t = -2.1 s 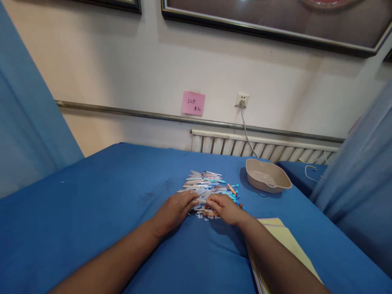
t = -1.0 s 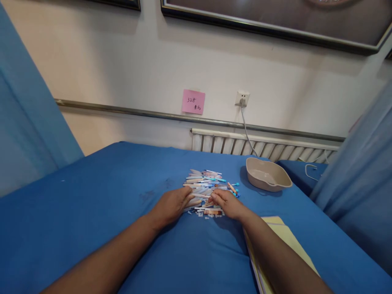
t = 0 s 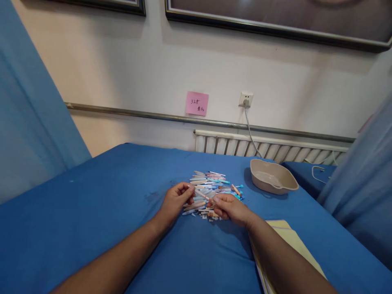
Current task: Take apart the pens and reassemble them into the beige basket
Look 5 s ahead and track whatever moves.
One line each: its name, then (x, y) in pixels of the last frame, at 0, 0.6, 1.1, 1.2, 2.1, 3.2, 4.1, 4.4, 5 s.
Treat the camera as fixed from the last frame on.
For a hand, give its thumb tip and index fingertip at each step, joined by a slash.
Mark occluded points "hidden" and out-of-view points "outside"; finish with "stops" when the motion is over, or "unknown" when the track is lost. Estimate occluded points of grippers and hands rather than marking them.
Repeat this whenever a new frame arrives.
left hand: (197, 188)/(195, 193) (203, 196)/(203, 197) (201, 193)/(202, 194) (202, 193)/(201, 195) (202, 204)/(204, 200) (200, 203)/(204, 196) (200, 205)/(203, 192) (195, 196)/(199, 199) (198, 202)/(197, 205)
right hand: (214, 197)/(209, 207) (208, 201)/(205, 211) (208, 203)/(206, 210) (207, 202)/(207, 209) (212, 202)/(209, 202) (212, 204)/(210, 203) (211, 206)/(209, 205) (214, 203)/(212, 202) (213, 198)/(214, 201)

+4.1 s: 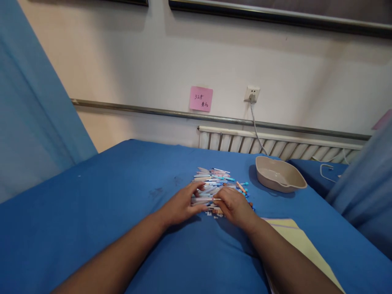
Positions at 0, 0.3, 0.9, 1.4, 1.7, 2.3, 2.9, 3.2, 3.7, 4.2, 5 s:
left hand: (205, 201)/(207, 188) (199, 192)/(204, 196) (203, 198)/(202, 201) (197, 189)/(195, 189) (207, 201)/(206, 201) (209, 209)/(212, 200) (207, 209)/(211, 187) (206, 204)/(211, 185) (204, 195)/(208, 182) (206, 195)/(210, 185) (220, 170)/(207, 181)
right hand: (215, 202)/(213, 201) (219, 199)/(217, 199) (218, 195)/(218, 198) (221, 203)/(226, 205) (220, 201)/(222, 203) (213, 211)/(213, 203) (208, 211)/(206, 189) (208, 205)/(206, 186) (216, 194)/(211, 183) (220, 194)/(215, 187) (244, 151)/(240, 163)

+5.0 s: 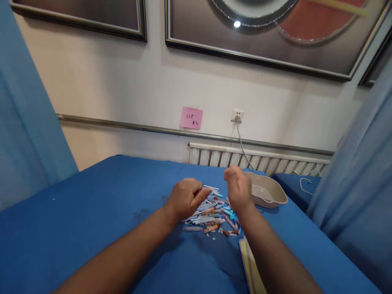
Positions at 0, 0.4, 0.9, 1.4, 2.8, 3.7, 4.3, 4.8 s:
pile of pen parts: (210, 214) (210, 214) (210, 214) (210, 214) (203, 209) (202, 210) (199, 209) (199, 209)
left hand: (208, 194)/(197, 204) (170, 177)/(184, 197) (172, 158)/(179, 180) (178, 159)/(183, 180) (190, 228)/(189, 233) (192, 224)/(191, 230) (191, 221)/(192, 224) (190, 219)/(189, 220)
right hand: (229, 176)/(227, 186) (278, 174)/(247, 190) (249, 163)/(237, 179) (249, 162)/(237, 178) (228, 208)/(232, 201) (221, 203)/(222, 209) (207, 215)/(209, 220) (208, 223)/(207, 225)

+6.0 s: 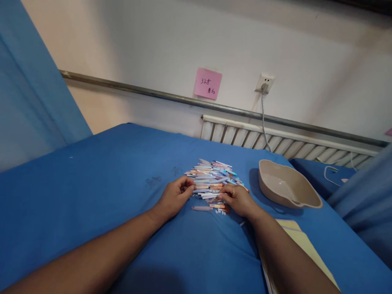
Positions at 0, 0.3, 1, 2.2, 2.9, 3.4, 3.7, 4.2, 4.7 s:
white pen refill: (212, 191) (213, 188) (230, 177) (230, 180) stops
left hand: (195, 187)/(195, 187) (195, 186)/(194, 186) (194, 190)/(199, 185) (196, 195)/(200, 191) (192, 190)/(194, 184) (203, 207)/(209, 209) (198, 199)/(201, 200) (196, 193)/(194, 198) (203, 211)/(206, 206)
right hand: (219, 195)/(219, 199) (222, 188)/(221, 193) (236, 175)/(235, 179) (235, 174)/(235, 182) stops

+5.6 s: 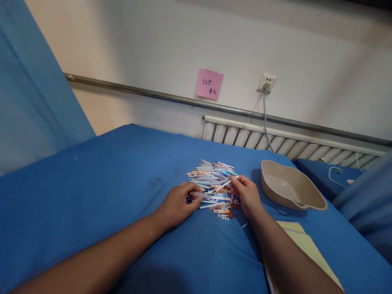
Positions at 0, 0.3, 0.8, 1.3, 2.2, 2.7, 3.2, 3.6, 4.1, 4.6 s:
white pen refill: (225, 184) (226, 184) (226, 184) (230, 181) (229, 181) (224, 181) (223, 183) (213, 193) (221, 186) (227, 183)
translucent bluish pen barrel: hidden hidden hidden hidden (192, 198) (198, 193) (198, 194) (203, 200) (199, 200) hidden
left hand: (201, 197)/(202, 197) (201, 196)/(202, 196) (199, 191)/(198, 191) (195, 189)/(198, 187) (190, 201)/(190, 198) (195, 195)/(193, 198) (197, 197)/(194, 199) (203, 200)/(200, 211) (198, 202)/(195, 206) (193, 193)/(194, 195)
right hand: (233, 178)/(232, 185) (234, 177)/(232, 185) (233, 177)/(233, 185) (238, 175)/(237, 182) (236, 176)/(235, 183) (234, 177)/(231, 181) (232, 178)/(229, 182) (217, 189)/(216, 195) (233, 178)/(227, 183) (239, 174)/(234, 180)

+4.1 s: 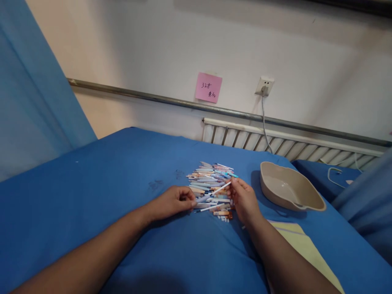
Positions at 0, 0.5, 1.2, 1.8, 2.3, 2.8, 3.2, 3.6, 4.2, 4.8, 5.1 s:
white pen refill: (222, 188) (227, 184) (226, 183) (224, 184) (222, 186) (216, 195) (213, 198) (214, 196) (217, 193) stops
translucent grey pen barrel: hidden hidden (196, 196) (201, 196) (202, 199) (207, 203) (207, 204) (207, 204) (206, 203) stops
left hand: (199, 204)/(196, 208) (194, 194)/(194, 197) (195, 197)/(197, 198) (201, 201)/(202, 201) (203, 204)/(204, 203) (205, 206)/(206, 210) (205, 207)/(206, 210) (206, 208)/(206, 210) (206, 206)/(206, 207) (204, 202)/(205, 205) (203, 199)/(205, 204)
right hand: (233, 179)/(227, 184) (239, 176)/(234, 182) (235, 177)/(231, 183) (236, 178)/(232, 181) (232, 180)/(228, 184) (220, 189)/(218, 197) (217, 191)/(215, 199) (219, 189)/(217, 197) (224, 185)/(221, 194) (216, 191)/(214, 198) (221, 188)/(218, 195)

